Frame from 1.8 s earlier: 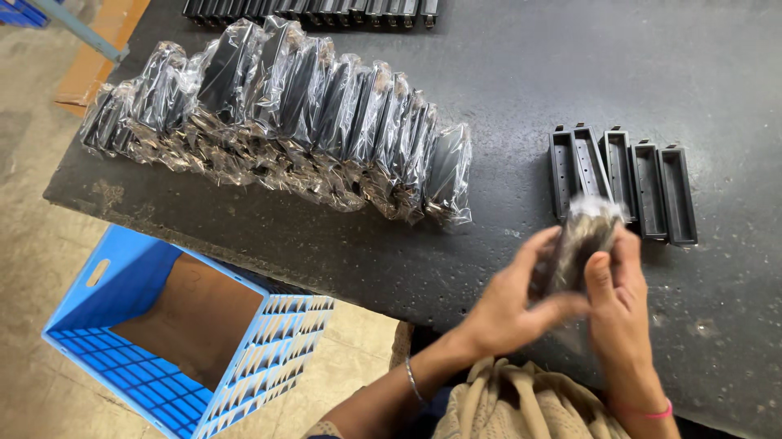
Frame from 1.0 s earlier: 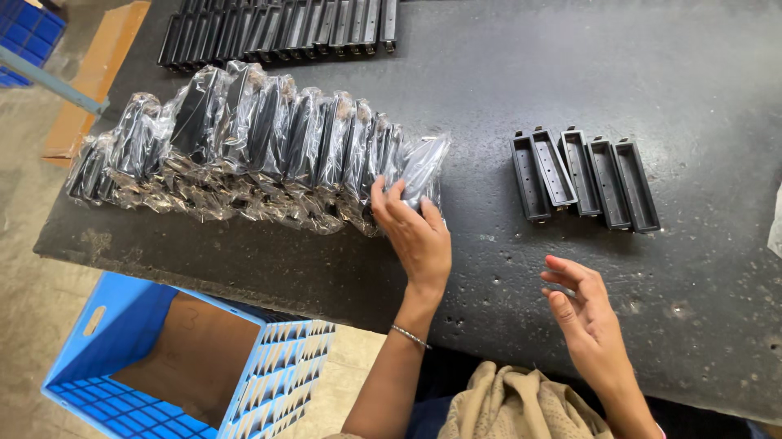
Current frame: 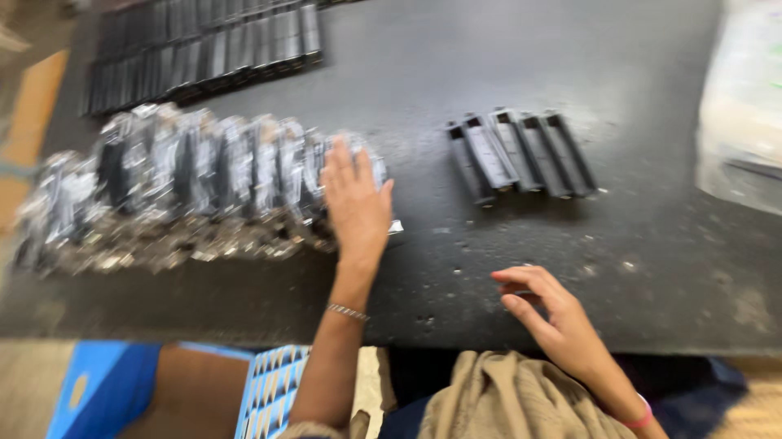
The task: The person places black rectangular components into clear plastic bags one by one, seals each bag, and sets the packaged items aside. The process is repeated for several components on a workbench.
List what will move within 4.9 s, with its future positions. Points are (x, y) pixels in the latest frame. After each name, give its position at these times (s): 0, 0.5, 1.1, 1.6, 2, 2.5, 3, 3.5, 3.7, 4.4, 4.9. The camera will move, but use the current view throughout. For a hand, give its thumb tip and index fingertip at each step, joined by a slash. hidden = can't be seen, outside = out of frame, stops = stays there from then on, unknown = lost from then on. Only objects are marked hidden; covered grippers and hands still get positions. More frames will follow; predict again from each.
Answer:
small clear plastic bag: hidden hidden hidden hidden hidden hidden hidden hidden hidden outside (685, 288)
printed white packet of plastic bags: (745, 110) (745, 110) (745, 110) (745, 110) (769, 100) (749, 98) outside outside outside outside outside
left hand: (390, 187)/(358, 151) (434, 192)/(401, 141) (484, 251)/(480, 223) (538, 250)/(540, 229) outside outside outside outside (769, 174)/outside (707, 206)/(727, 193) (591, 281)/(592, 230)
right hand: (505, 301)/(496, 279) (704, 246)/(706, 227) outside outside outside outside outside outside outside outside (720, 257)/(705, 261)

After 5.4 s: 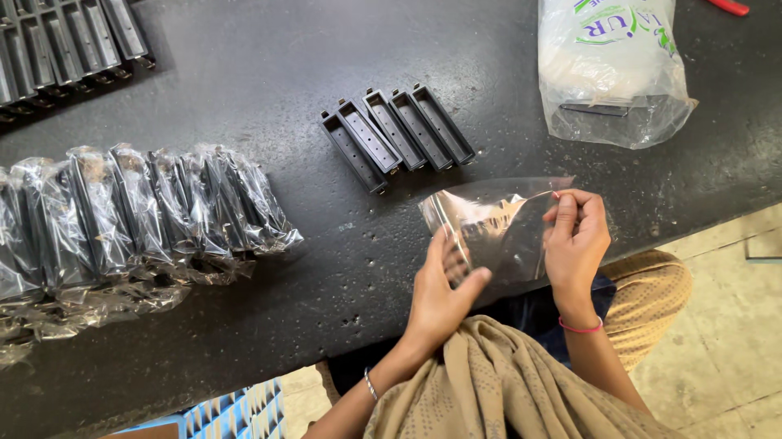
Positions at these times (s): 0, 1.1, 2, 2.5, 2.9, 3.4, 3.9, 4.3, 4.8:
small clear plastic bag: (499, 232) (470, 264) (503, 261) (473, 264) (484, 270) (476, 264) (481, 286) (471, 270) (458, 310)
left hand: (487, 272)/(445, 224) (444, 219)/(439, 218) (464, 224)/(463, 228) (441, 215)/(442, 208) (455, 216)/(452, 226) (440, 203)/(445, 215) (436, 192)/(434, 227) (430, 194)/(430, 214) (473, 210)/(475, 232)
right hand: (566, 198)/(558, 201) (493, 211)/(494, 206) (526, 187)/(521, 190) (506, 215)/(505, 209) (492, 217)/(492, 218) (504, 210)/(494, 215) (512, 252)/(482, 268) (568, 251)/(547, 267) (517, 287)/(491, 292)

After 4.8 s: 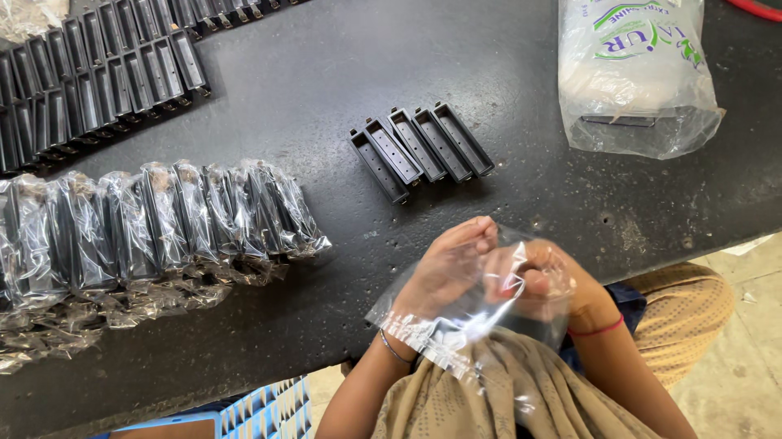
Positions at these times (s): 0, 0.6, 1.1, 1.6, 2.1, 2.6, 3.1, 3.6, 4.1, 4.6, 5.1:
small clear plastic bag: (470, 311) (541, 217) (551, 201) (497, 199) (387, 249) (381, 242) (391, 248) (439, 246) (498, 242) (502, 244) (517, 247)
black rectangular component: (464, 140) (464, 140) (464, 140) (464, 140) (464, 140) (464, 140) (520, 184) (515, 276) (514, 246) (503, 248) (504, 248)
left hand: (485, 216)/(488, 238) (533, 285)/(530, 295) (539, 294)/(520, 250) (526, 284)/(544, 256) (408, 282)/(407, 262) (408, 258)/(413, 234) (433, 247)/(433, 229) (480, 263)/(483, 238) (535, 294)/(551, 268) (554, 310)/(585, 287) (498, 237)/(518, 226)
right hand: (526, 289)/(503, 294) (499, 207)/(520, 169) (506, 209)/(562, 147) (464, 226)/(493, 161) (399, 284)/(369, 252) (479, 191)/(482, 164) (542, 201)/(552, 202) (542, 277)/(543, 282) (542, 295)/(534, 287) (520, 285)/(525, 272) (567, 284)/(552, 275)

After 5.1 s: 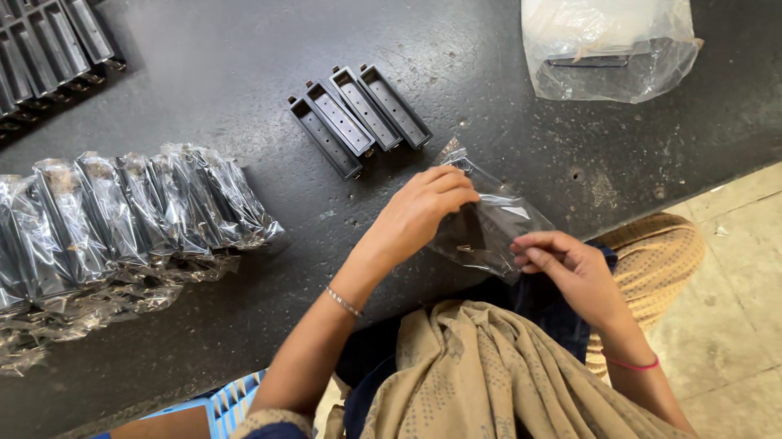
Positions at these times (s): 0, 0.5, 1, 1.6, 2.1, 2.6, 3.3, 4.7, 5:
small clear plastic bag: (479, 217) (484, 229) (471, 239) (466, 235) (454, 218) (453, 201) (443, 229) (438, 223) (435, 222)
black rectangular component: (464, 219) (468, 234) (459, 247) (451, 239) (452, 224) (455, 215) (445, 235) (430, 232) (426, 228)
left hand: (455, 210)/(476, 196) (478, 215)/(464, 213) (465, 206)/(420, 177) (455, 191)/(439, 190) (441, 175)/(447, 182) (408, 186)/(393, 179) (438, 206)/(429, 202) (439, 218)/(433, 196) (431, 215)/(421, 199)
right hand: (534, 251)/(520, 242) (578, 230)/(566, 221) (556, 214)/(543, 205) (527, 221)/(520, 209) (499, 205)/(492, 180) (481, 203)/(470, 191) (470, 225)/(459, 214) (460, 211)/(450, 187) (463, 216)/(451, 194)

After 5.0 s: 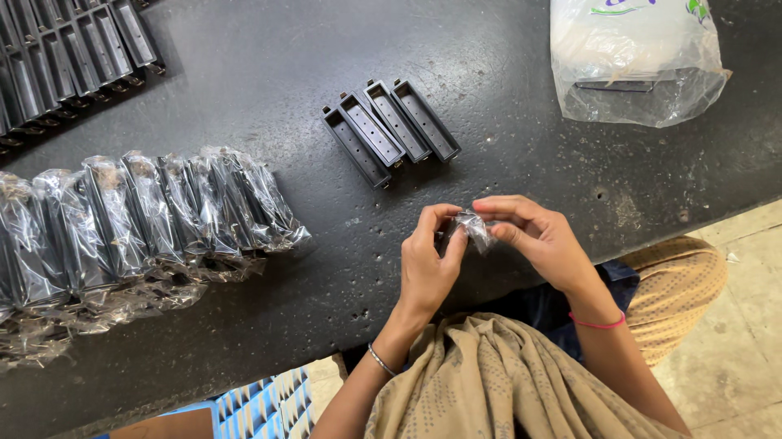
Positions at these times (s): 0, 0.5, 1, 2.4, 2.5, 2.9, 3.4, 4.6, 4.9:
small clear plastic bag: (467, 234) (466, 239) (478, 251) (470, 255) (469, 256) (472, 251) stops
black rectangular component: (457, 239) (459, 243) (471, 255) (458, 255) (457, 256) (460, 254) (457, 253) (460, 249) (464, 252)
left hand: (463, 227)/(454, 211) (471, 236)/(463, 215) (483, 257)/(473, 230) (470, 269)/(478, 254) (468, 267)/(478, 251) (479, 263)/(480, 245) (474, 259)/(476, 242) (478, 258)/(471, 243) (467, 258)/(459, 241)
right hand: (494, 229)/(483, 207) (498, 235)/(499, 222) (503, 258)/(484, 224) (498, 259)/(485, 240) (508, 250)/(487, 239) (497, 261)/(480, 229) (486, 245)/(479, 227) (493, 253)/(480, 235) (489, 246)/(479, 227)

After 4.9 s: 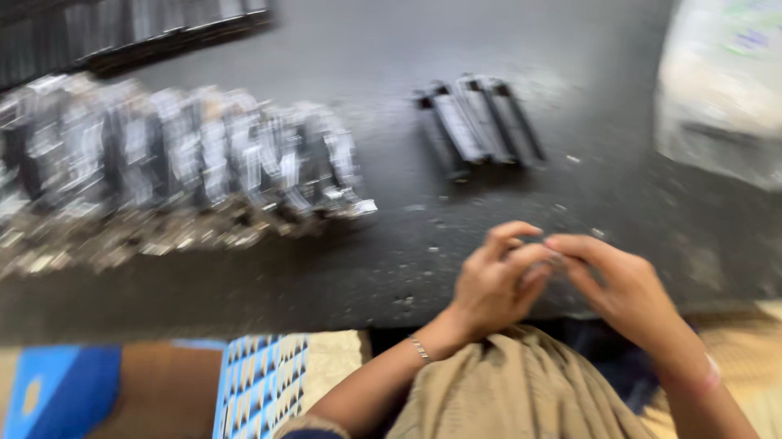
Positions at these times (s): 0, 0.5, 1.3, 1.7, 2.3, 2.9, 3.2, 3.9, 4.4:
small clear plastic bag: (541, 259) (544, 264) (281, 130) (283, 137) (290, 153) stops
black rectangular component: (533, 263) (540, 268) (280, 134) (284, 141) (289, 156) stops
group of four black rectangular components: (479, 126) (479, 126) (479, 126) (479, 126) (479, 126) (478, 121) (483, 121) (572, 86) (565, 85)
left hand: (544, 269)/(546, 249) (544, 282)/(534, 253) (305, 145)/(242, 112) (313, 143)/(255, 118) (486, 151)/(451, 96) (453, 103)/(437, 78) (456, 99)/(445, 75) (542, 43)/(530, 21) (539, 43)/(517, 20)
right hand: (565, 263)/(558, 242) (564, 274)/(564, 245) (537, 275)/(537, 231) (540, 285)/(536, 250) (537, 248)/(543, 215) (506, 170)/(510, 151) (510, 169)/(519, 153) (608, 141)/(625, 92) (619, 139)/(640, 80)

